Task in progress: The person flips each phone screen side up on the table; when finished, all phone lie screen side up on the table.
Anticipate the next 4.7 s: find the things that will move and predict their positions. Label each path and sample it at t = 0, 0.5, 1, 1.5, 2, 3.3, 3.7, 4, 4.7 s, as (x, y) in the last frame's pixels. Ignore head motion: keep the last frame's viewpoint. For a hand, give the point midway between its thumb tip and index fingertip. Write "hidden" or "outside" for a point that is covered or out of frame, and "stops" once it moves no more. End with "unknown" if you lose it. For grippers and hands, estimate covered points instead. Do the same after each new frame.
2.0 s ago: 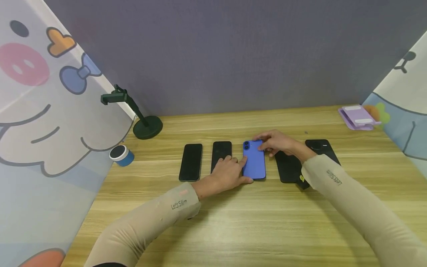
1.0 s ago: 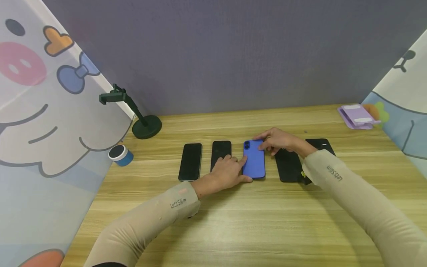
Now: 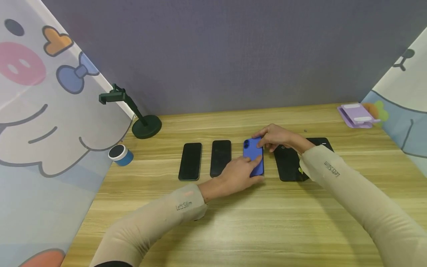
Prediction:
blue-backed phone: (254, 156) (253, 156) (253, 155) (253, 153) (253, 149) (251, 146) (253, 146) (254, 148) (254, 152)
left hand: (265, 168) (267, 168) (265, 165) (262, 162) (256, 158) (243, 149) (246, 151) (247, 154) (248, 158)
right hand: (256, 142) (256, 142) (255, 141) (256, 138) (256, 132) (262, 133) (262, 131) (263, 133) (261, 138)

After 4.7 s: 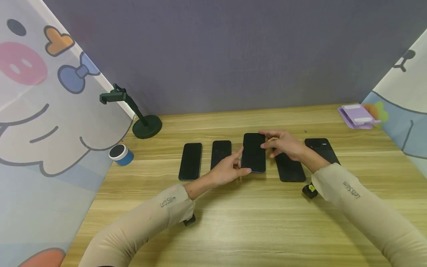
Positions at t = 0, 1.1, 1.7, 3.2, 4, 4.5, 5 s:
left hand: (248, 158) (248, 164) (249, 166) (248, 171) (250, 169) stops
right hand: (261, 138) (258, 146) stops

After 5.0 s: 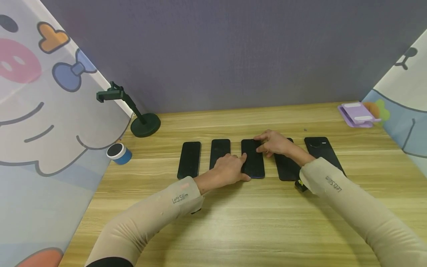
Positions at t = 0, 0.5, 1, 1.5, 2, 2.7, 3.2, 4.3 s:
left hand: (250, 168) (252, 161) (276, 159) (286, 171) stops
right hand: (256, 145) (261, 137) (290, 138) (288, 142) (287, 142) (289, 138) (289, 138) (293, 138)

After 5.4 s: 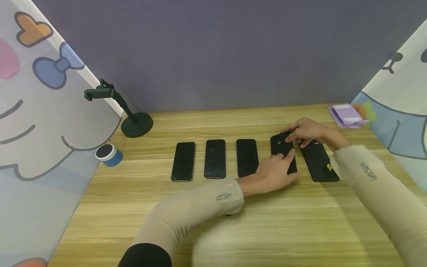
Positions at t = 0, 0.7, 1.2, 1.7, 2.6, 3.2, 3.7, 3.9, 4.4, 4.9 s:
black phone with small round camera: (284, 154) (284, 153) (282, 150) (275, 146) (279, 149) (281, 148) (281, 150) (280, 151) (281, 157) (281, 157)
left hand: (302, 164) (301, 163) (297, 161) (282, 154) (273, 150) (277, 152) (275, 155) (275, 155) (276, 161) (276, 163)
right hand: (286, 135) (286, 136) (284, 132) (280, 126) (288, 133) (291, 132) (291, 134) (290, 135) (284, 143) (283, 142)

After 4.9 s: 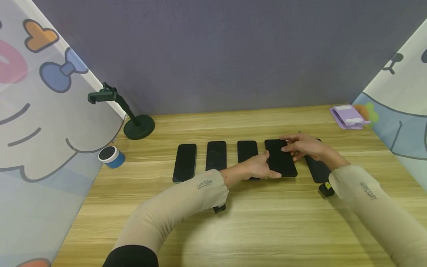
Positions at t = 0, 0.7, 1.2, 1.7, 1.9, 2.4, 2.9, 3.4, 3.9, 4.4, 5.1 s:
left hand: (276, 164) (277, 164) (276, 165) (279, 166) (279, 170) (278, 170) (278, 169) (279, 169) (284, 160) (311, 160) (322, 171)
right hand: (283, 144) (283, 144) (282, 146) (283, 146) (283, 146) (282, 145) (282, 144) (282, 144) (287, 137) (321, 138) (319, 144)

